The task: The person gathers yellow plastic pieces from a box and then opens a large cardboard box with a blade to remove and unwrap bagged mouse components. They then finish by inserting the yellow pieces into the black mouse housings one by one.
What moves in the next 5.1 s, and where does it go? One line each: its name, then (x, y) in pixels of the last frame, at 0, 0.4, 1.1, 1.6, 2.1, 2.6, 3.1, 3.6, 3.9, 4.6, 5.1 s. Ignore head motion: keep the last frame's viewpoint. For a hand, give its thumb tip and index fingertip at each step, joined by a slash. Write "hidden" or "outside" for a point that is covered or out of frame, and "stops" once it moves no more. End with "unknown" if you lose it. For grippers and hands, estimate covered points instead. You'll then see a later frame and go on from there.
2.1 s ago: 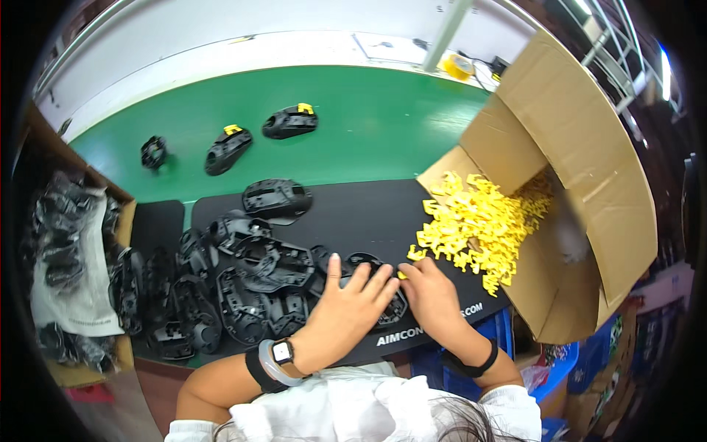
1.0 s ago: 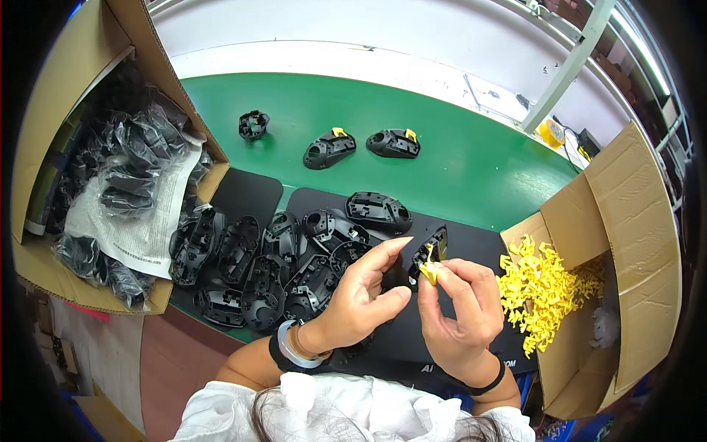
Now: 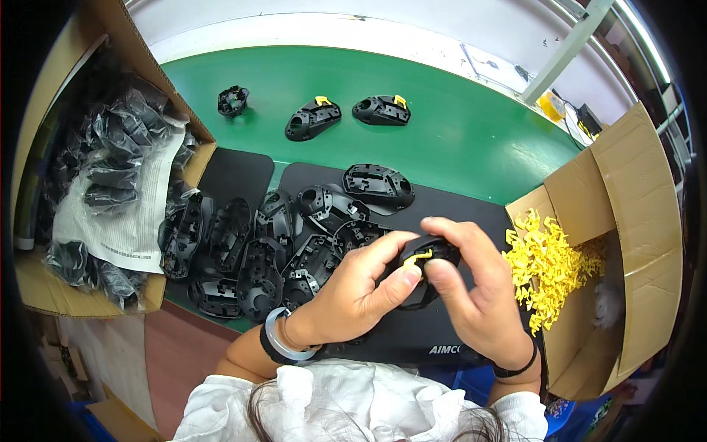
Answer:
black mouse housing: (423, 265) (418, 268) (374, 125) stops
black mouse housing: (378, 186) (378, 186) (378, 186) (397, 197) (396, 226) (415, 246) (396, 210) (386, 206) (393, 205) (414, 254) (390, 123)
small yellow plastic piece: (416, 260) (420, 254) (387, 105) stops
small yellow plastic piece: hidden hidden hidden hidden (480, 277) (461, 248) (408, 255) (392, 254) (386, 254) (396, 252) (396, 104)
left hand: (418, 268)/(423, 242) (423, 264)/(415, 250) (407, 251)/(378, 180) (392, 237)/(386, 181) (419, 256)/(404, 208) (416, 285)/(411, 200) (396, 256)/(388, 195) (401, 267)/(369, 183) (400, 258)/(371, 181) (406, 254)/(404, 212) (423, 285)/(428, 240)
right hand: (435, 265)/(440, 225) (423, 254)/(422, 243) (431, 117)/(426, 124) (416, 223)/(414, 175) (485, 284)/(490, 272) (463, 259)/(467, 236) (426, 233)/(424, 232) (409, 232)/(411, 235) (405, 230)/(407, 238) (409, 241)/(418, 214) (453, 119)/(453, 121)

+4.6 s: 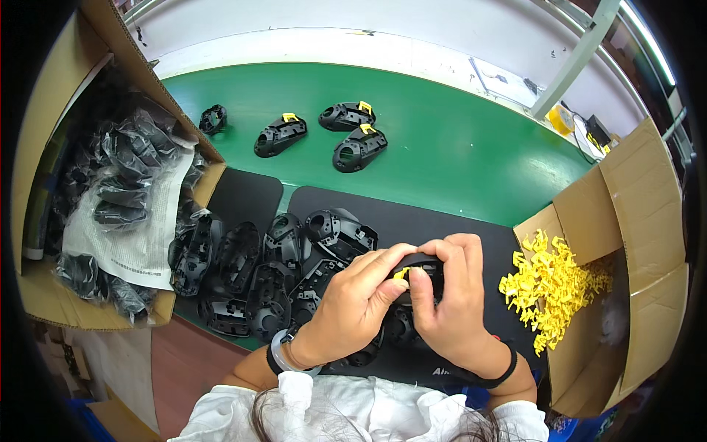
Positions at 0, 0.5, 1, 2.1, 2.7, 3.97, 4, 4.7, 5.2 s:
black mouse housing: (420, 278) (358, 140) stops
black mouse housing: (402, 325) (402, 325) (429, 303) (401, 270) (406, 259) (410, 256) (409, 242) (376, 189) (376, 189)
black mouse housing: (362, 343) (362, 343) (362, 343) (362, 343) (362, 343) hidden hidden (366, 323) (418, 326)
small yellow plastic piece: (402, 275) (404, 124) stops
small yellow plastic piece: hidden hidden hidden (405, 276) (461, 250) (421, 244) (426, 221) (395, 172) (395, 172)
left hand: (409, 285)/(408, 243) (426, 313)/(431, 269) (409, 331)/(424, 305) (397, 267)/(414, 243) (384, 278)/(382, 260) (424, 330)/(422, 265) (422, 341)/(431, 284) (362, 360)/(396, 331) (398, 351)/(436, 304)
right hand: (413, 272)/(422, 247) (460, 141)/(461, 142) (501, 292)/(500, 280) (451, 280)/(449, 270) (454, 255)/(464, 247) (472, 218)/(464, 214) (463, 202)/(454, 201) (470, 299)/(473, 290) (487, 301)/(485, 292)

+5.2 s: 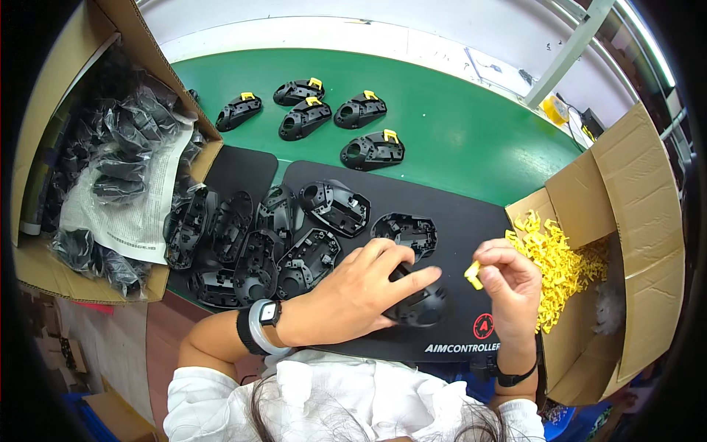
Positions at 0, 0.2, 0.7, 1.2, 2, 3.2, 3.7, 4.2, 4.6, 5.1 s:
black mouse housing: (411, 296) (421, 284) (409, 266) (404, 253) (384, 99) stops
black mouse housing: (403, 235) (403, 235) (403, 235) (403, 235) (401, 239) (416, 282) (406, 277) (411, 223) (406, 132) (406, 132)
black mouse housing: (334, 208) (334, 208) (334, 208) (334, 208) (334, 208) (334, 208) (334, 208) (334, 208) (334, 208) (363, 210)
small yellow plastic piece: (474, 274) (463, 264) (422, 244) (413, 257) (402, 90) stops
small yellow plastic piece: hidden hidden hidden hidden hidden (425, 250) (422, 250) (441, 194) (429, 130) (429, 130)
left hand: (391, 323)/(429, 271) (405, 312)/(427, 236) (417, 274)/(424, 240) (418, 282)/(419, 255) (394, 267)/(402, 237) (398, 286)/(429, 243) (413, 279)/(413, 256) (411, 270)/(393, 213) (360, 266)/(364, 217) (376, 237)/(362, 179)
right hand: (481, 271)/(478, 261) (462, 265)/(466, 255) (435, 251)/(438, 243) (423, 268)/(421, 241) (433, 271)/(433, 249) (443, 261)/(432, 250) (436, 275)/(435, 246) (445, 201)/(439, 195) (469, 218)/(467, 204) (505, 238)/(506, 234)

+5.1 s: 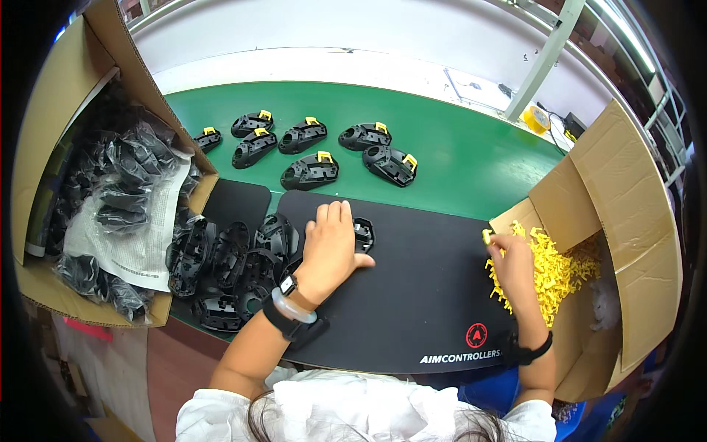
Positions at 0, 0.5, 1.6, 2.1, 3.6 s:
black mouse housing: (349, 234) (383, 222) (381, 277) (408, 156) (384, 151)
black mouse housing: (296, 276) (296, 276) (296, 276) (321, 280) (373, 278)
small yellow plastic piece: (488, 235) (426, 276) (383, 261) (416, 142) (397, 137)
left hand: (363, 259)/(346, 206) (401, 245)/(379, 209) (396, 278)/(393, 273) (336, 317)/(358, 259) (393, 284)/(395, 275)
right hand: (490, 248)/(491, 244) (431, 280)/(425, 270) (394, 262)/(391, 257) (421, 160)/(430, 154) (403, 261)/(396, 253)

